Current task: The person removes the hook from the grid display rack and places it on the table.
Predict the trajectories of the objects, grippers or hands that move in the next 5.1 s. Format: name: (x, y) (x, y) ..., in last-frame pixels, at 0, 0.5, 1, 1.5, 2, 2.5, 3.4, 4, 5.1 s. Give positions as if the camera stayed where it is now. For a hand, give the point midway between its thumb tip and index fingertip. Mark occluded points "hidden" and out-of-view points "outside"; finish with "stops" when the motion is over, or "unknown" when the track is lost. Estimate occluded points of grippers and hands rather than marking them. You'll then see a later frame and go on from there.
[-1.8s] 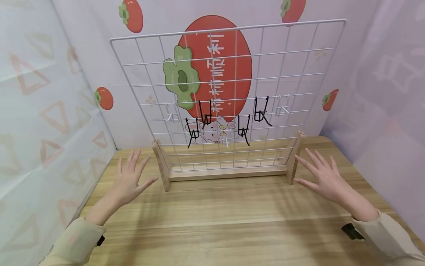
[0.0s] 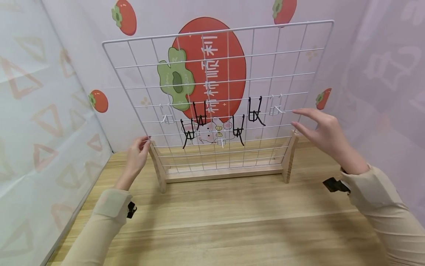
white wire hook: (275, 108) (275, 108) (275, 108) (275, 107) (277, 103) (283, 101) (281, 127) (277, 147) (271, 172)
right hand: (296, 119) (288, 114) (282, 112) (282, 110) (285, 103) (292, 103) (290, 131) (286, 152) (277, 177)

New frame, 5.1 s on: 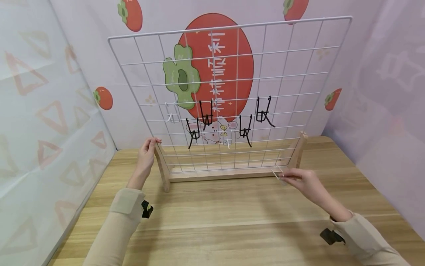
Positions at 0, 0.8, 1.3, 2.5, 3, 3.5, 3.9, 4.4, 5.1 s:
white wire hook: (279, 174) (282, 182) (280, 182) (275, 182) (276, 183) (275, 188) (281, 190) stops
right hand: (284, 180) (284, 184) (282, 185) (277, 189) (276, 193) (275, 192) (273, 186) (274, 176) (277, 156)

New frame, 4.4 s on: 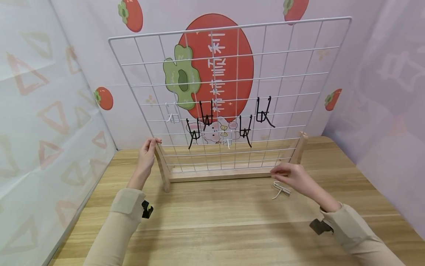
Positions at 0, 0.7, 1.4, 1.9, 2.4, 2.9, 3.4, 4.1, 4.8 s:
black wire hook: (264, 114) (264, 114) (264, 114) (264, 114) (263, 113) (264, 113) (266, 110) (270, 108) (271, 120)
right hand: (274, 176) (277, 156) (275, 131) (272, 124) (271, 125) (274, 119) (277, 112) (282, 111) (283, 123)

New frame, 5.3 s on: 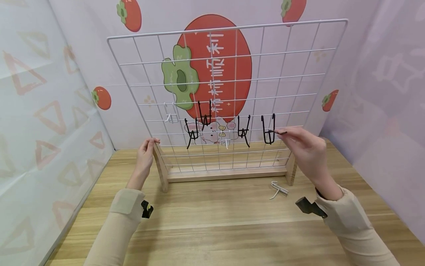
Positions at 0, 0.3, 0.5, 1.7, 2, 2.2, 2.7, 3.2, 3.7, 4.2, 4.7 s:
black wire hook: (270, 132) (271, 139) (272, 142) (265, 168) (264, 172) (264, 175) (262, 180) (262, 183) (262, 184) stops
right hand: (281, 135) (281, 142) (282, 146) (273, 171) (269, 174) (267, 176) (265, 182) (264, 184) (263, 186) (262, 188) (259, 192)

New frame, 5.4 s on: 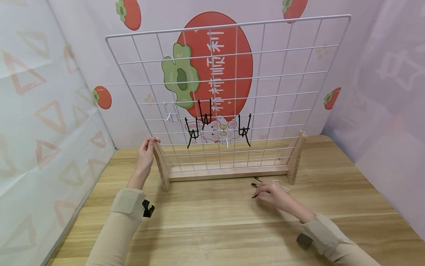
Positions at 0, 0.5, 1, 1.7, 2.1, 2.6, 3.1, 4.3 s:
right hand: (257, 198) (256, 202) (255, 204) (253, 190) (252, 179) (253, 166) (254, 154) (247, 144)

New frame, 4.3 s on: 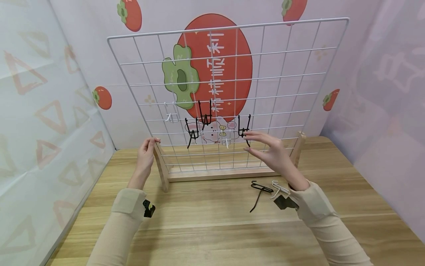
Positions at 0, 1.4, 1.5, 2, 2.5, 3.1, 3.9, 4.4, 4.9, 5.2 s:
black wire hook: (244, 131) (243, 131) (243, 131) (242, 130) (243, 128) (245, 124) (245, 131) (246, 142) (248, 152) (248, 157)
right hand: (247, 145) (246, 142) (246, 141) (248, 138) (248, 134) (251, 131) (250, 140) (251, 152) (252, 164) (252, 170)

